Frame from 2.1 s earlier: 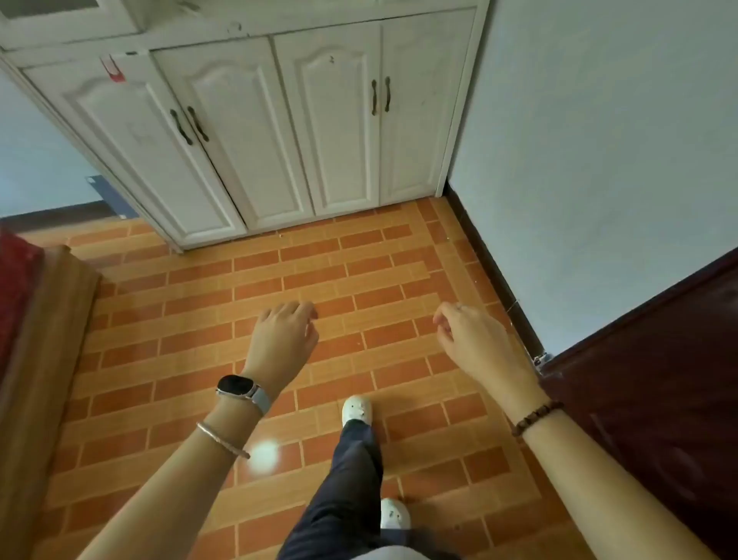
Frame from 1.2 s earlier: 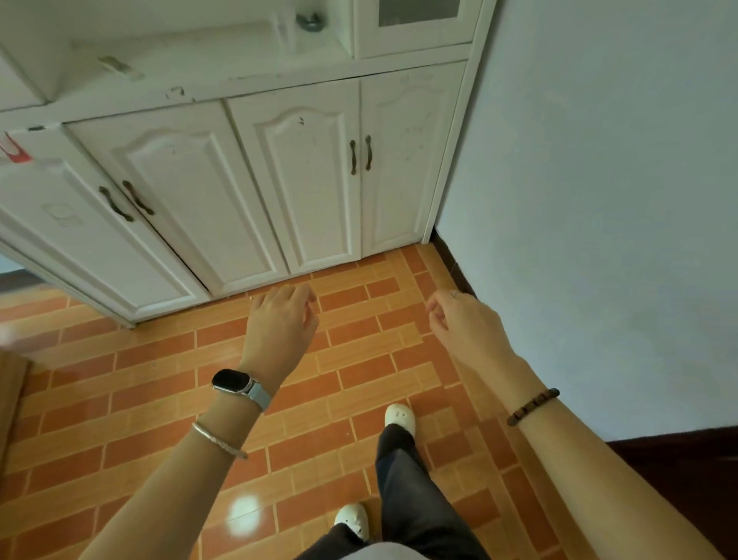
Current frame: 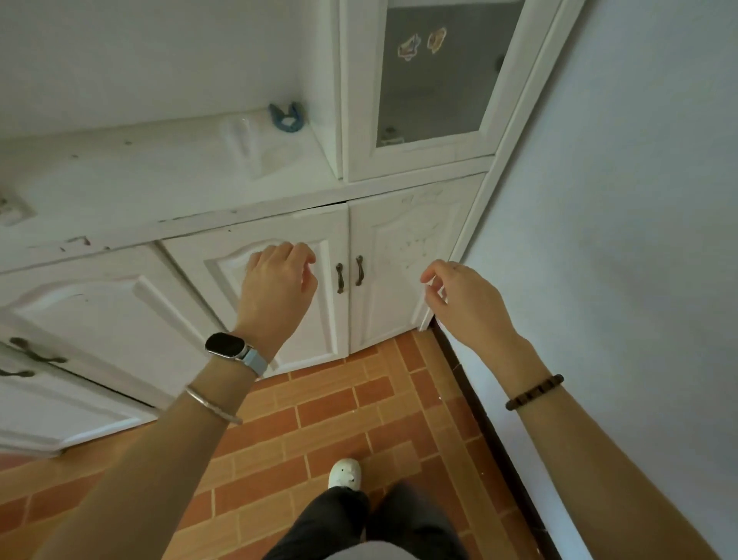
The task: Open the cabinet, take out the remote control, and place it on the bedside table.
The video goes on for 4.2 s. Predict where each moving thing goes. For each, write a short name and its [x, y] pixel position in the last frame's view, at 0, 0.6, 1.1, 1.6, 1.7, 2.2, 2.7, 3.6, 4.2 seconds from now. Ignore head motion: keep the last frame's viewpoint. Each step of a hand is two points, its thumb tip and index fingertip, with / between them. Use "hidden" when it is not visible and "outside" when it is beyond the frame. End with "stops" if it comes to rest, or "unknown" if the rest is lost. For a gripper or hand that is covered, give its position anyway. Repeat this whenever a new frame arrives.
white cabinet door with stickered glass pane: [441, 79] [441, 79] [441, 79] [441, 79] outside outside outside outside outside
left hand: [300, 268]/[307, 262] [334, 113]/[342, 109] outside outside outside outside outside outside outside
right hand: [429, 285]/[425, 279] [449, 112]/[444, 108] outside outside outside outside outside outside outside

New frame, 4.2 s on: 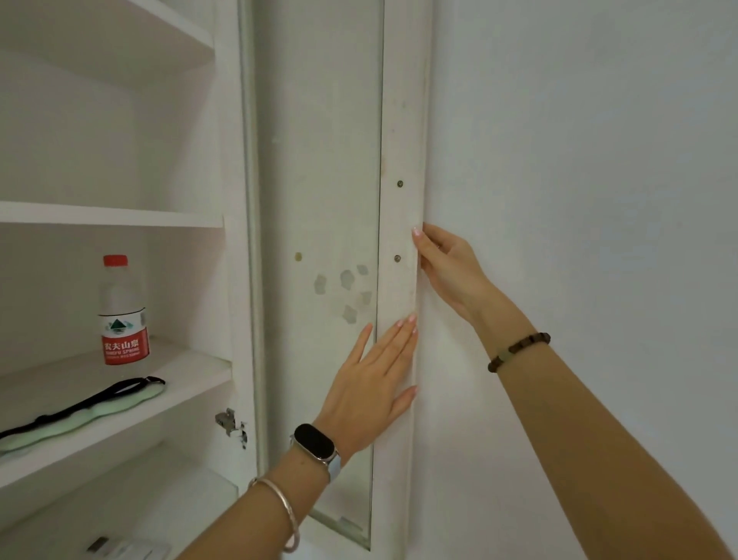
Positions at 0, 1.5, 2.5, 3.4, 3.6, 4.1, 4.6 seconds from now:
white cabinet door with stickered glass pane: [332, 248] [296, 401] [296, 401] [296, 401] [296, 401] [296, 401] hidden
white remote control: [127, 548] [127, 548] [112, 543] [135, 529] outside outside hidden
left hand: [415, 380]/[410, 328] outside outside outside outside outside unknown
right hand: [412, 232]/[401, 229] [170, 527]/[174, 501] [119, 559]/[139, 535] [149, 554]/[162, 523] outside outside unknown

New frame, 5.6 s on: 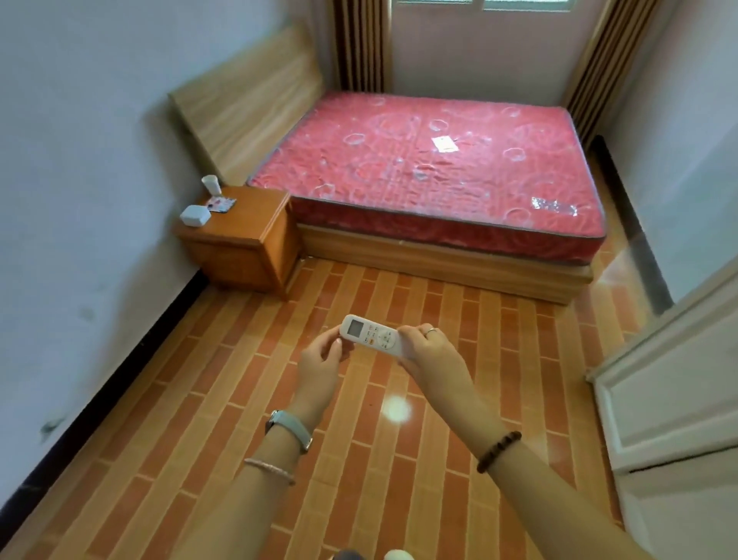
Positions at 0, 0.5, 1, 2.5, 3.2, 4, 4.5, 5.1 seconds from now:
white remote control: [374, 336] [288, 263] [269, 207] [243, 127] [243, 172] [242, 189] stops
left hand: [337, 340]/[348, 326] [255, 265]/[264, 255] [239, 204]/[248, 198] [223, 117]/[225, 119] [235, 162]/[236, 165] [241, 185]/[239, 184] [232, 166]/[229, 166] [222, 134]/[214, 127]
right hand: [400, 360]/[401, 334] [305, 274]/[308, 256] [281, 209]/[282, 195] [252, 123]/[252, 118] [249, 169]/[250, 165] [248, 187]/[249, 184] [244, 155]/[243, 156] [254, 116]/[253, 117]

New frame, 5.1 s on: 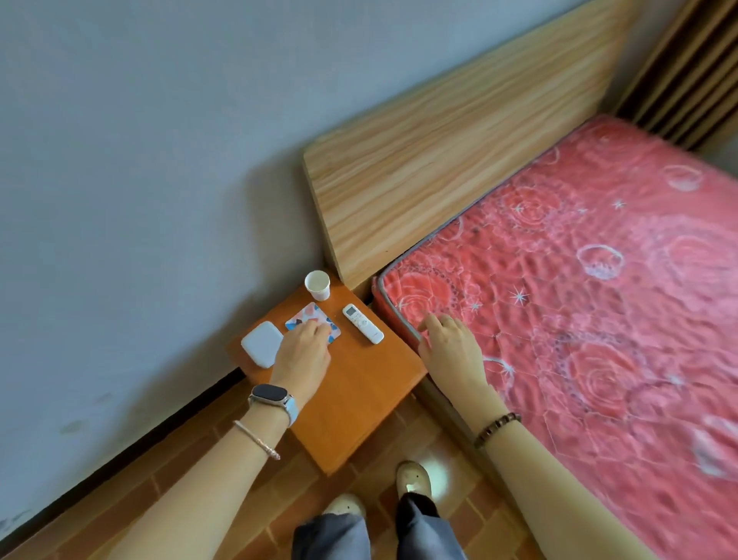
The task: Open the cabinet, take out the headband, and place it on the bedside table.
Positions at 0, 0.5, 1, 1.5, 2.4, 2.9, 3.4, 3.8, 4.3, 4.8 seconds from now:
left hand: [334, 348]/[329, 318] [358, 387]/[375, 377] outside outside unknown
right hand: [428, 335]/[424, 328] [477, 460]/[482, 447] outside outside unknown

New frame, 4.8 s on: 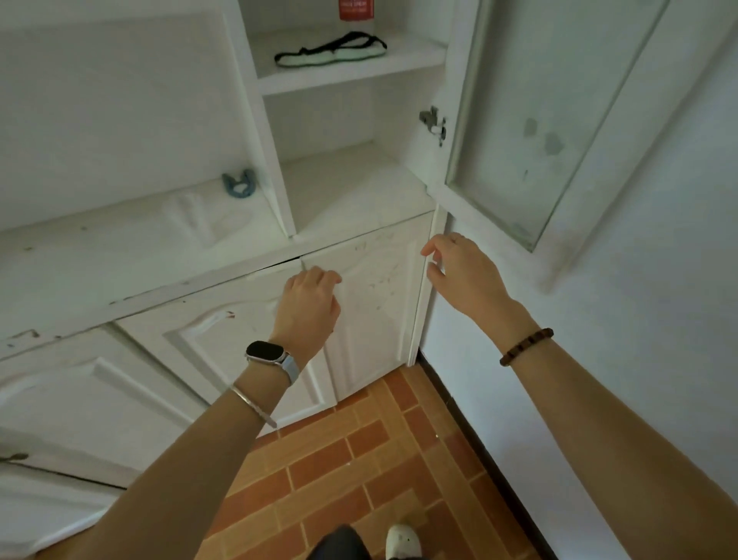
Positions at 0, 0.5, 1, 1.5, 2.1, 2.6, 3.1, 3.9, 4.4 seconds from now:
green cloud-shaped headband with black strap: [331, 51] [331, 51] [331, 51] [343, 46] [346, 35] [368, 26] [339, 171] outside hidden
left hand: [327, 296]/[336, 279] [335, 168]/[345, 155] [320, 81]/[329, 64] [317, 36]/[298, 42] [288, 47]/[297, 31] [288, 27]/[297, 9] [267, 190]/[274, 184] outside unknown
right hand: [432, 261]/[427, 250] [423, 150]/[417, 142] [398, 55]/[392, 42] [372, 38]/[362, 17] [382, 7]/outside [426, 6]/outside [387, 144]/[385, 143] [165, 533]/[176, 525] outside

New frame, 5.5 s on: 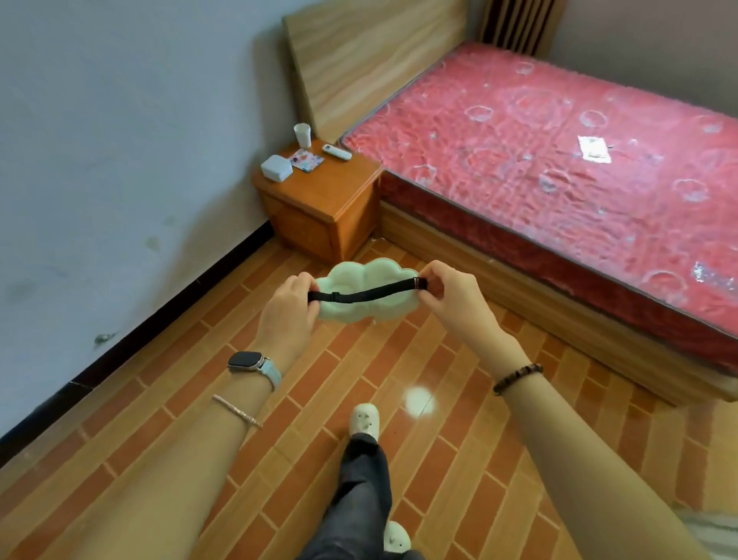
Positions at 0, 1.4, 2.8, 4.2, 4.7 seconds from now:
green cloud-shaped headband with black strap: [367, 291] [342, 111] [301, 162] [311, 158] [311, 158]
left hand: [314, 298]/[314, 293] [320, 130]/[318, 125] [293, 174]/[291, 172] [292, 149]/[290, 147] [300, 101]/[295, 97]
right hand: [420, 288]/[419, 284] [372, 97]/[367, 95] [316, 151]/[312, 149] [323, 128]/[321, 128] [337, 80]/[333, 83]

